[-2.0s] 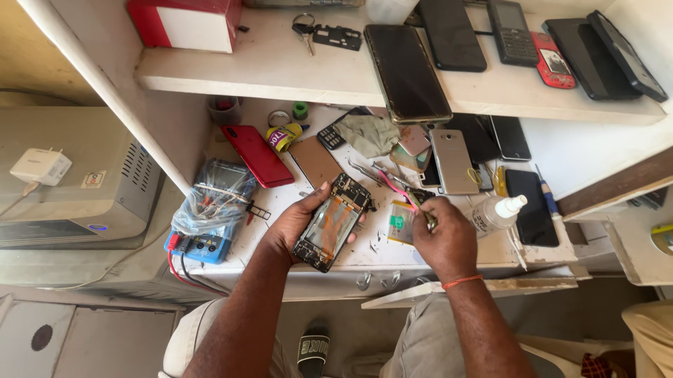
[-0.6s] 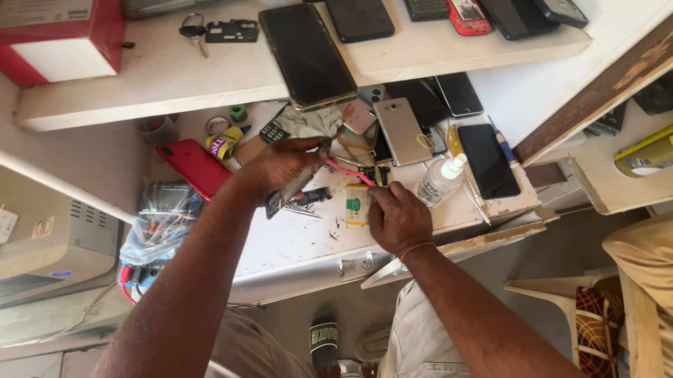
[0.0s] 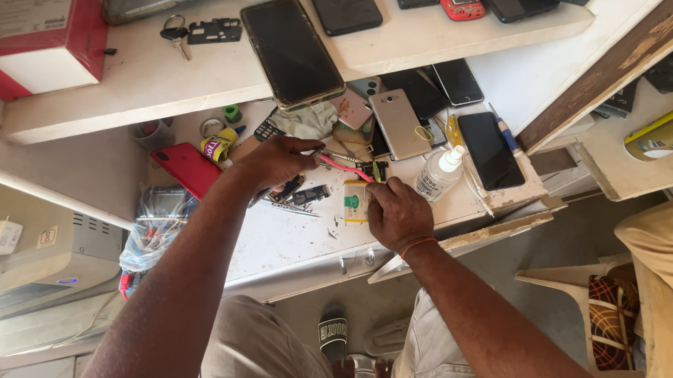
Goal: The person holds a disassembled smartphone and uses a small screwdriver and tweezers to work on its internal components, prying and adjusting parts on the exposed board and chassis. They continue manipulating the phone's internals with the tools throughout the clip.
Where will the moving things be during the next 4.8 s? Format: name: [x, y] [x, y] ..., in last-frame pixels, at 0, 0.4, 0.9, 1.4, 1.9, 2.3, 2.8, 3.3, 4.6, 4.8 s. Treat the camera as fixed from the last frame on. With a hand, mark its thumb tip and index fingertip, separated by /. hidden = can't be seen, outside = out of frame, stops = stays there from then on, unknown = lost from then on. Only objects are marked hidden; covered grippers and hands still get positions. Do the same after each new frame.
disassembled smartphone with orange flex cables: [282, 187] [284, 197] hidden hidden hidden [286, 184] [255, 240] [232, 255] [243, 249] [242, 247]
pink toothbrush: [350, 170] [350, 170] [350, 170] [350, 170] [350, 170] [350, 170] [350, 170] [350, 170] [300, 190] [293, 187]
left hand: [316, 165]/[321, 145] [308, 178]/[323, 160] [301, 189]/[316, 170] [299, 185]/[317, 167] [305, 190]/[323, 171] [301, 157]/[301, 139] [229, 215]/[255, 195] [202, 231]/[234, 205] [223, 217]/[254, 202] [221, 217]/[252, 202]
right hand: [375, 201]/[369, 188] [379, 203]/[374, 193] [370, 200]/[365, 188] [373, 196]/[368, 184] [379, 198]/[373, 187] [381, 195]/[375, 185] [370, 199]/[363, 188] [355, 201]/[350, 192] [308, 169]/[305, 163] [301, 167]/[298, 161]

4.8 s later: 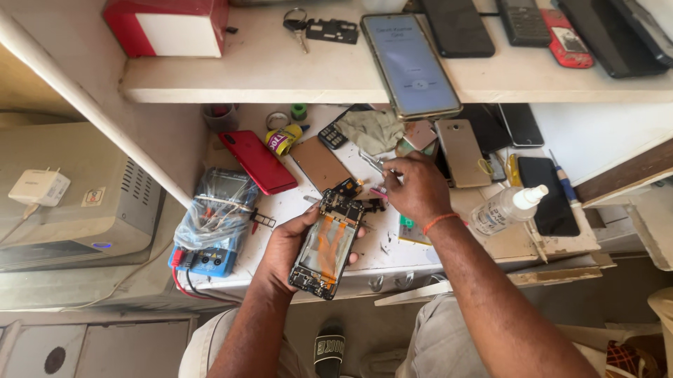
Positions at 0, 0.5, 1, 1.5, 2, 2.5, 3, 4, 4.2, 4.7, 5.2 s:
disassembled smartphone with orange flex cables: [327, 245] [318, 250] [323, 249] [323, 254] stops
metal tweezers with holes: [312, 200] [312, 200] [379, 207] [376, 201] [367, 197] [399, 199] [409, 226] [402, 221] stops
pink toothbrush: [381, 193] [422, 205] stops
left hand: [315, 209]/[344, 200] [299, 215]/[332, 204] [304, 214]/[340, 203] [307, 221]/[340, 206] [302, 218]/[342, 207] [304, 210]/[345, 204] [308, 210]/[344, 196] [307, 208]/[343, 196] [309, 208]/[345, 197] [306, 208]/[342, 199] [306, 203]/[340, 197]
right hand: [389, 175]/[386, 168] [359, 227]/[357, 217] [383, 218]/[390, 217] [375, 229]/[379, 230] [376, 232]/[383, 236] [381, 223]/[402, 203] [383, 222]/[391, 215] [377, 219]/[385, 214] [380, 218]/[389, 213] [377, 220]/[385, 214] [373, 214]/[384, 210]

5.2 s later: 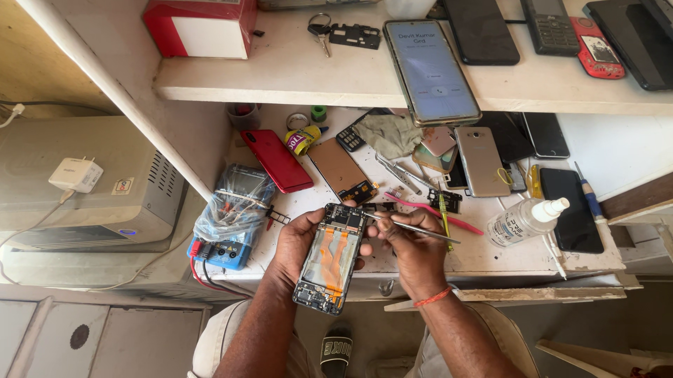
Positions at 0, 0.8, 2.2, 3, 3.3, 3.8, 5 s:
disassembled smartphone with orange flex cables: [330, 259] [328, 253] [324, 250] [325, 249] [326, 248] [333, 242] [330, 247]
metal tweezers with holes: [411, 228] [408, 222] [503, 68] [579, 116] [436, 207] [418, 208] [409, 210]
left hand: [320, 209]/[354, 204] [318, 200]/[354, 198] [318, 198]/[352, 196] [318, 197]/[351, 195] [318, 196]/[351, 195] [324, 192]/[358, 190] [323, 193]/[363, 197]
right hand: [385, 223]/[397, 220] [384, 219]/[394, 216] [498, 96]/[469, 74] [530, 114]/[500, 134] [486, 187]/[439, 192] [401, 206]/[400, 197] [388, 212]/[390, 205]

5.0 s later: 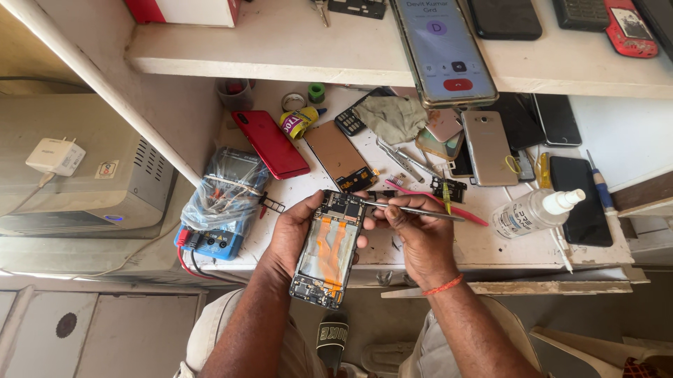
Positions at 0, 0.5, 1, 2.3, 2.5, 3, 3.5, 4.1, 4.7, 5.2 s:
disassembled smartphone with orange flex cables: [328, 250] [328, 251] [328, 255] [335, 256] [334, 255] [334, 250] [341, 251] [323, 244] [350, 257] [341, 255]
metal tweezers with holes: [414, 210] [416, 209] [413, 200] [413, 172] [424, 175] [392, 193] [379, 197] [372, 208] [396, 193] [374, 210]
left hand: [321, 191]/[365, 195] [320, 192]/[364, 194] [323, 194]/[365, 201] [337, 197]/[371, 209] [335, 196]/[369, 207] [326, 195]/[368, 211] [334, 193]/[370, 207] [327, 186]/[367, 213] [343, 208]/[375, 215] [340, 197]/[373, 222]
right hand: [391, 212]/[394, 203] [395, 211]/[400, 204] [395, 205]/[402, 190] [394, 195]/[393, 173] [407, 194]/[404, 178] [382, 211]/[382, 205] [381, 210]/[388, 207] [378, 220]/[383, 211] [384, 213]/[385, 212] [385, 221]/[390, 208]

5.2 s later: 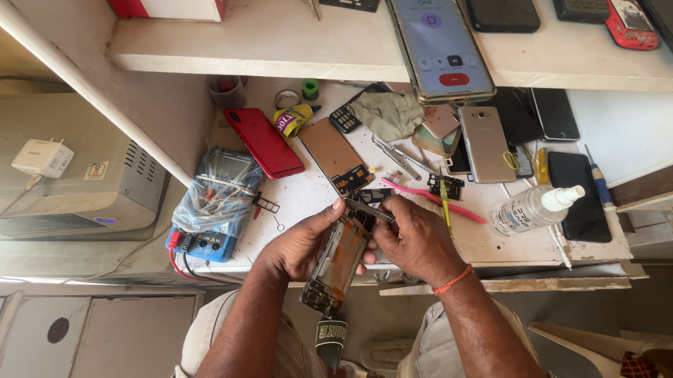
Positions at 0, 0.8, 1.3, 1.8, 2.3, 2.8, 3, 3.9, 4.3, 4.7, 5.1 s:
disassembled smartphone with orange flex cables: [338, 258] [347, 255] [348, 260] [343, 259] [338, 257] [337, 251] [328, 246] [331, 250] [328, 246] [333, 248] [335, 249]
metal tweezers with holes: [371, 211] [390, 195] [389, 194] [373, 210] [377, 209] [403, 173] [450, 165] [429, 197] [443, 193] [443, 195] [419, 204]
left hand: [336, 198]/[371, 224] [340, 205]/[374, 214] [341, 213]/[374, 217] [340, 206]/[371, 219] [340, 204]/[372, 218] [335, 198]/[369, 210] [325, 191]/[364, 202] [328, 195]/[366, 196] [320, 191]/[361, 192] [327, 194]/[367, 196] [330, 196]/[366, 197]
right hand: [383, 223]/[388, 209] [383, 209]/[385, 215] [385, 214]/[386, 220] [384, 221]/[391, 210] [385, 220]/[391, 209] [405, 203]/[406, 200] [425, 193]/[422, 190] [436, 190]/[409, 195] [444, 186]/[421, 191] [424, 191]/[413, 184] [396, 207]/[391, 192]

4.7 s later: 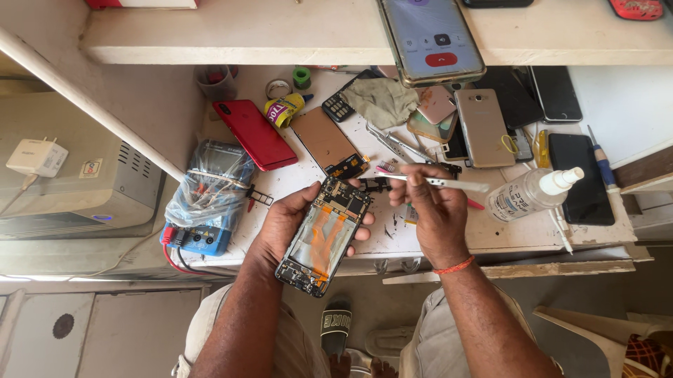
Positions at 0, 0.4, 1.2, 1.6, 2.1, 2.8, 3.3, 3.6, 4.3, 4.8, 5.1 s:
disassembled smartphone with orange flex cables: [324, 237] [326, 238] [328, 241] [329, 242] [331, 242] [332, 244] [332, 247] [332, 249] [330, 252] [331, 249] [331, 246]
metal tweezers with holes: [433, 182] [409, 191] [396, 193] [395, 188] [398, 182] [393, 183] [396, 181] [395, 181] [394, 182] [409, 177] [430, 176]
left hand: [316, 184]/[357, 184] [319, 185]/[356, 186] [325, 187]/[363, 190] [327, 187]/[364, 193] [328, 190]/[358, 179] [329, 192]/[357, 186] [330, 195]/[358, 189] [332, 200]/[361, 195] [336, 205]/[362, 194] [332, 197]/[362, 192] [331, 196]/[361, 189]
right hand: [413, 178]/[403, 171] [386, 195]/[381, 179] [376, 198]/[370, 185] [381, 194]/[373, 183] [381, 189]/[380, 177] [380, 192]/[387, 179] [382, 190]/[392, 177] [382, 191]/[395, 178] [380, 189]/[394, 177] [392, 183]/[405, 171] [423, 183]/[423, 172]

